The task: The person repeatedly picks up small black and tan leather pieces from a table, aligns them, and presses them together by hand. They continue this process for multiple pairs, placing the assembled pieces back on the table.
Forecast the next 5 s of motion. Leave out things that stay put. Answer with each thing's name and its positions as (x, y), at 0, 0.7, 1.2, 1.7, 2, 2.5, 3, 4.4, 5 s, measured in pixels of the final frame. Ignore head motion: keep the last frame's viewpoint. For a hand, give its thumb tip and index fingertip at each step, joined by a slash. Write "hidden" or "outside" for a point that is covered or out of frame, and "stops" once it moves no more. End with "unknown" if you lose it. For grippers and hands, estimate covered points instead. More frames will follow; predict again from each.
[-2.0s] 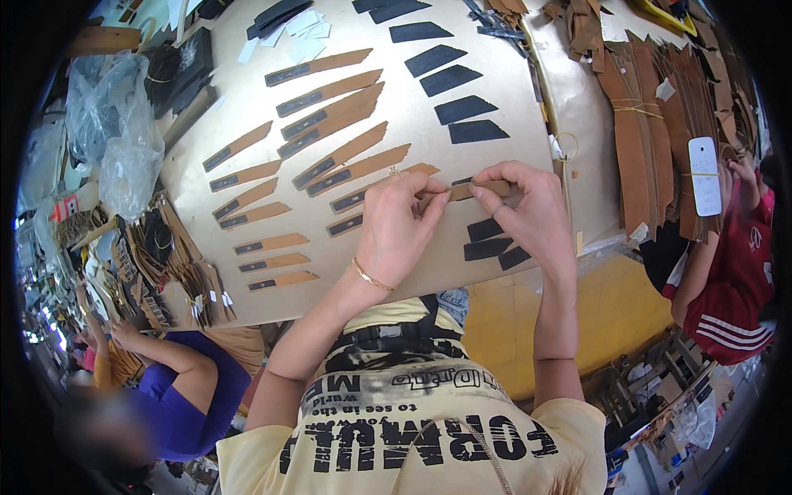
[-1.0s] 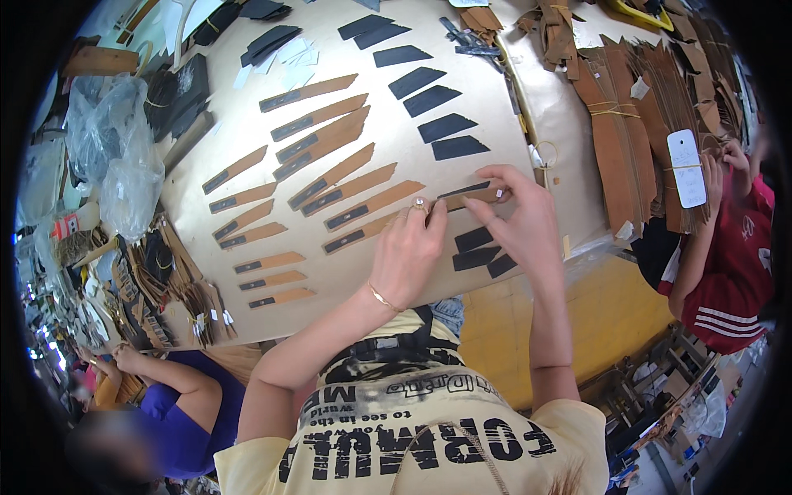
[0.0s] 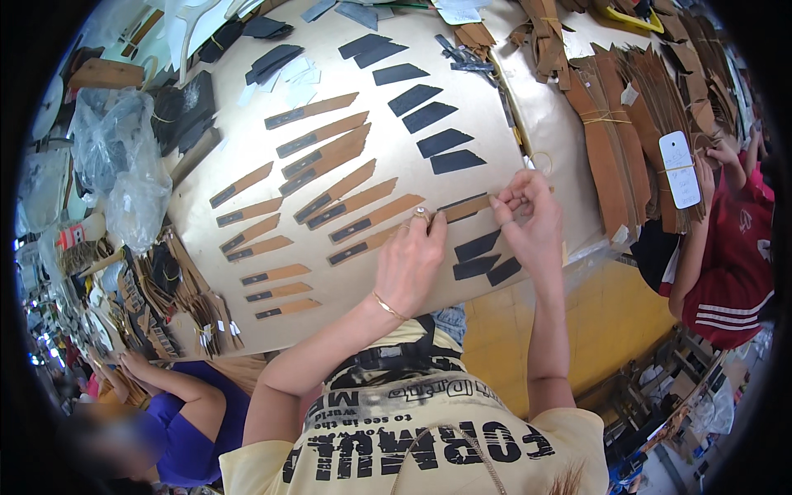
tan leather strip: (455, 213) (460, 206) (462, 204) (467, 199) (464, 200) (462, 200) (462, 200) (458, 209) (410, 244)
black angled leather piece: (463, 200) (463, 200) (463, 200) (463, 200) (463, 200) (463, 200) (463, 200) hidden (416, 247)
small white label: hidden hidden hidden hidden hidden (402, 204) (404, 204) (433, 201) (433, 201)
left hand: (428, 238)/(440, 211) (431, 225)/(435, 197) (425, 243)/(433, 218) (316, 95)/(303, 88) (307, 97)/(301, 102) (422, 233)/(427, 220) (440, 236)/(445, 221) (428, 249)/(435, 220) (392, 262)/(392, 243)
right hand: (502, 202)/(509, 186) (438, 233)/(445, 199) (459, 206)/(458, 199) (462, 204)/(462, 199) (460, 203)/(461, 198) (457, 205)/(457, 200) (459, 204)/(458, 201) (473, 237)/(466, 203) (448, 250)/(451, 227)

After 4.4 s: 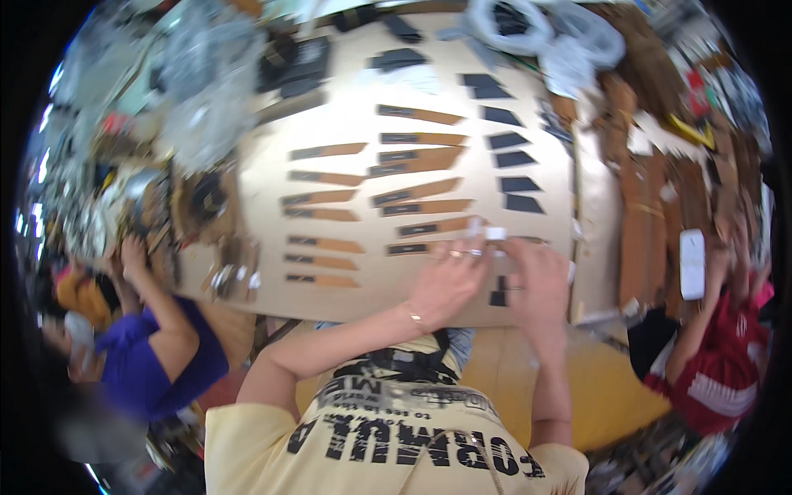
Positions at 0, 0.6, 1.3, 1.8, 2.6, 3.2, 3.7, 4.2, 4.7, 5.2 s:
tan leather strip: (507, 245) (468, 257) hidden hidden hidden hidden hidden hidden hidden hidden
tan leather strip: (423, 247) (423, 247) (423, 247) (443, 245) (487, 285) (498, 292) (501, 260) (504, 255) stops
black angled leather piece: (502, 282) (502, 282) (502, 282) (502, 282) (515, 280) (512, 253) stops
small white label: (495, 233) (495, 233) (491, 228) (522, 243) (545, 212) stops
left hand: (470, 272)/(484, 249) (447, 268)/(450, 252) (283, 267)/(275, 252) (429, 259)/(436, 245) (452, 290)/(457, 284) (472, 303)/(487, 289) (472, 275)/(471, 270) (472, 273)/(474, 269) (472, 274)/(476, 269) (466, 289)/(488, 265)
right hand: (512, 273)/(516, 242) (497, 273)/(508, 253) (509, 251)/(501, 224) (539, 282)/(526, 247) (521, 290)/(538, 274) (518, 294)/(514, 271) (509, 267)/(523, 242) (514, 264)/(535, 240) (513, 264)/(536, 244) (512, 263)/(536, 248)

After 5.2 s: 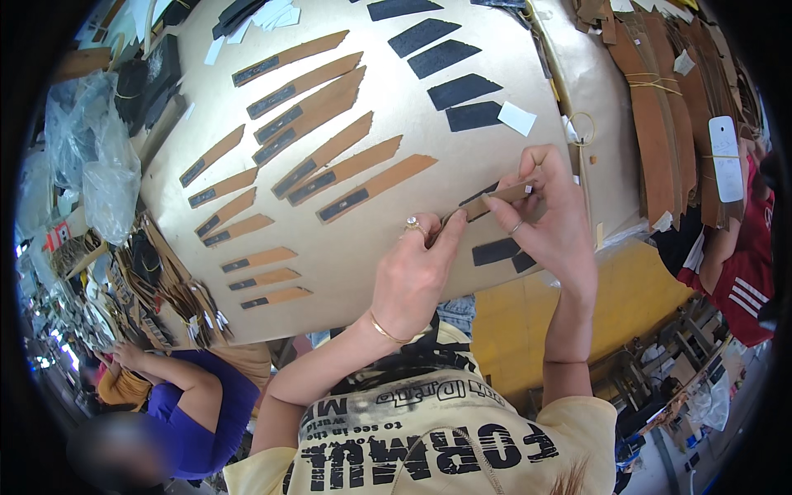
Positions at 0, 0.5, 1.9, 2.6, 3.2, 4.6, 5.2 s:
tan leather strip: (475, 208) (475, 207) (494, 196) (499, 186) (494, 188) (483, 180) (483, 183)
small white label: (516, 119) (516, 119) (516, 119) (516, 119) (469, 233) (480, 170) (488, 171)
left hand: (442, 249)/(459, 211) (442, 243)/(460, 212) (464, 230)/(468, 203) (476, 152)/(478, 133) (429, 230)/(465, 212) (441, 226)/(473, 192) (465, 239)/(488, 202)
right hand: (492, 200)/(519, 171) (518, 197)/(533, 178) (471, 230)/(475, 201) (493, 197)/(499, 190) (496, 190)/(500, 184) (519, 207)/(533, 207) (514, 210)/(524, 207)

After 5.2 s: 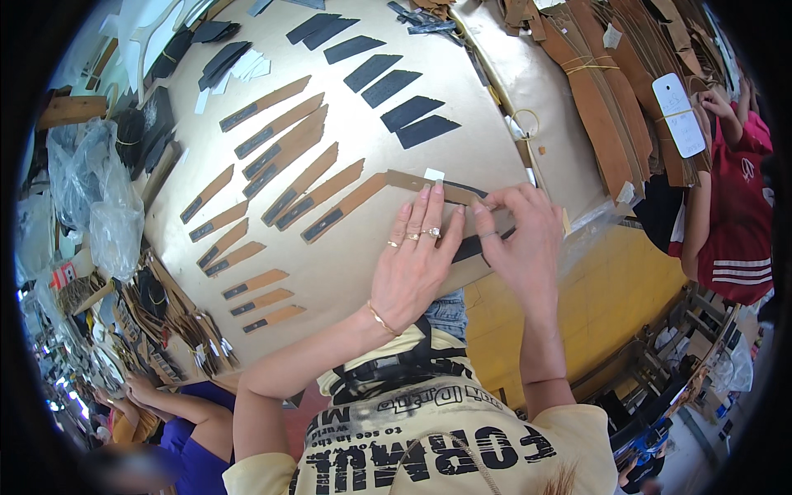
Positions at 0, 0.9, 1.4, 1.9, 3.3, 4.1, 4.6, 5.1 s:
tan leather strip: (445, 192) (446, 194) (444, 194) (440, 192) (429, 198) (433, 200) (440, 199) (447, 198)
left hand: (439, 245)/(454, 209) (437, 246)/(453, 212) (431, 247)/(457, 210) (439, 247)/(460, 208) (401, 200)/(408, 182) (422, 186)/(426, 178) (410, 183)/(410, 170) (373, 264)/(407, 228)
right hand: (477, 211)/(486, 206) (486, 208)/(493, 207) (484, 208)/(493, 206) (494, 232)/(477, 202) (446, 215)/(457, 200) (449, 209)/(458, 192) (462, 203)/(468, 191) (482, 214)/(471, 192)

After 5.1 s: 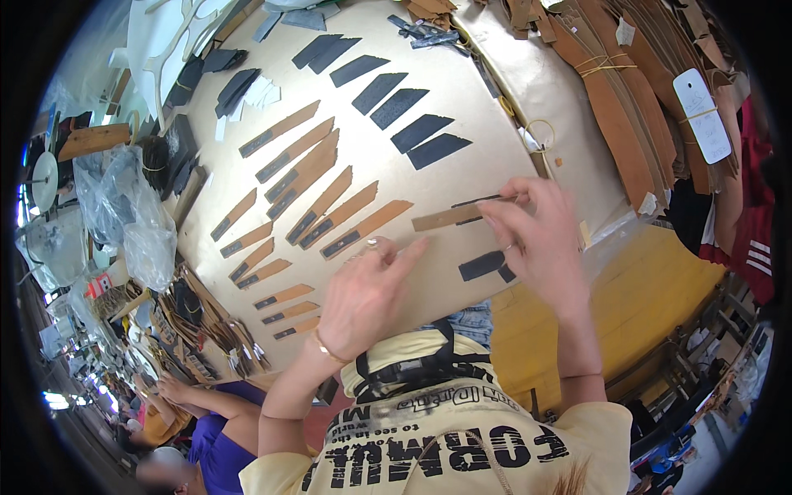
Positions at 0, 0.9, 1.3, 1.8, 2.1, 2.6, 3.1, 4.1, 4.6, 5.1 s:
tan leather strip: (463, 214) (450, 219) (455, 224) (660, 187) (469, 290) (465, 260) (463, 227) (464, 217) (472, 215) (476, 212)
small white label: hidden hidden hidden hidden (378, 306) (398, 283) (400, 259) hidden hidden hidden
left hand: (392, 279)/(424, 244) (433, 276)/(456, 229) (446, 273)/(457, 229) (453, 266)/(457, 226) (397, 277)/(402, 297) (453, 267)/(451, 259) (444, 232)/(437, 227) (448, 225)/(439, 221) (449, 239)/(458, 216) (446, 243)/(456, 218)
right hand: (499, 229)/(487, 208) (461, 218)/(462, 206) (472, 219)/(471, 212) (652, 200)/(642, 180) (486, 296)/(479, 262) (485, 267)/(482, 222) (484, 221)/(493, 187) (481, 210)/(499, 172) (492, 207)/(511, 174) (519, 199)/(539, 174)

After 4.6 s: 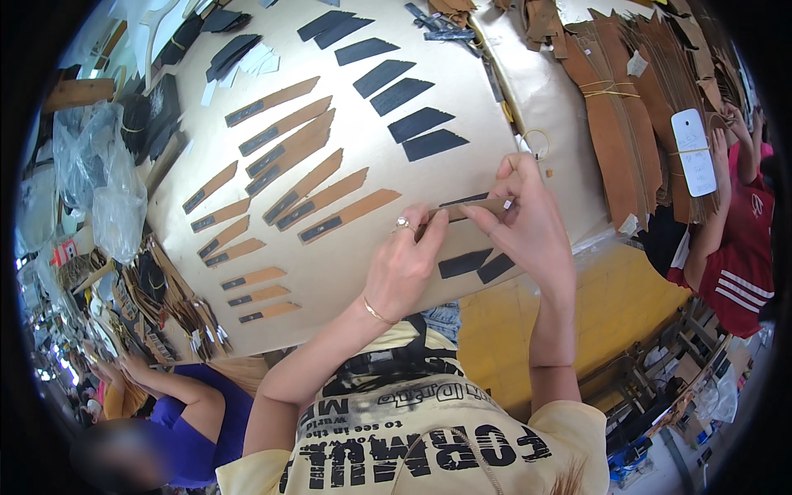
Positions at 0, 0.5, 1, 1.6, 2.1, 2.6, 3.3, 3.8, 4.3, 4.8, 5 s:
tan leather strip: (457, 213) (461, 211) (458, 211) (448, 210) (466, 196) (467, 199) (470, 199) (460, 209) (455, 215) (449, 222) (269, 276)
black angled leather piece: (464, 199) (464, 199) (464, 199) (464, 199) (464, 199) (464, 199) (464, 199) (464, 199) (460, 217) (456, 233) (257, 284)
left hand: (429, 234)/(443, 213) (426, 238)/(440, 214) (428, 237)/(441, 215) (419, 222)/(434, 197) (432, 209)/(435, 189) (414, 241)/(440, 213) (437, 213)/(431, 164) (442, 210)/(450, 159) (456, 249)/(453, 223) (428, 237)/(417, 212) (274, 296)/(264, 281)
right hand: (477, 208)/(501, 178) (505, 203)/(528, 182) (489, 229)/(481, 200) (459, 245)/(461, 209) (461, 215)/(465, 209) (469, 210)/(475, 202) (470, 212)/(475, 207) (468, 237)/(453, 209) (481, 217)/(479, 192) (455, 226)/(467, 214) (366, 250)/(361, 222)

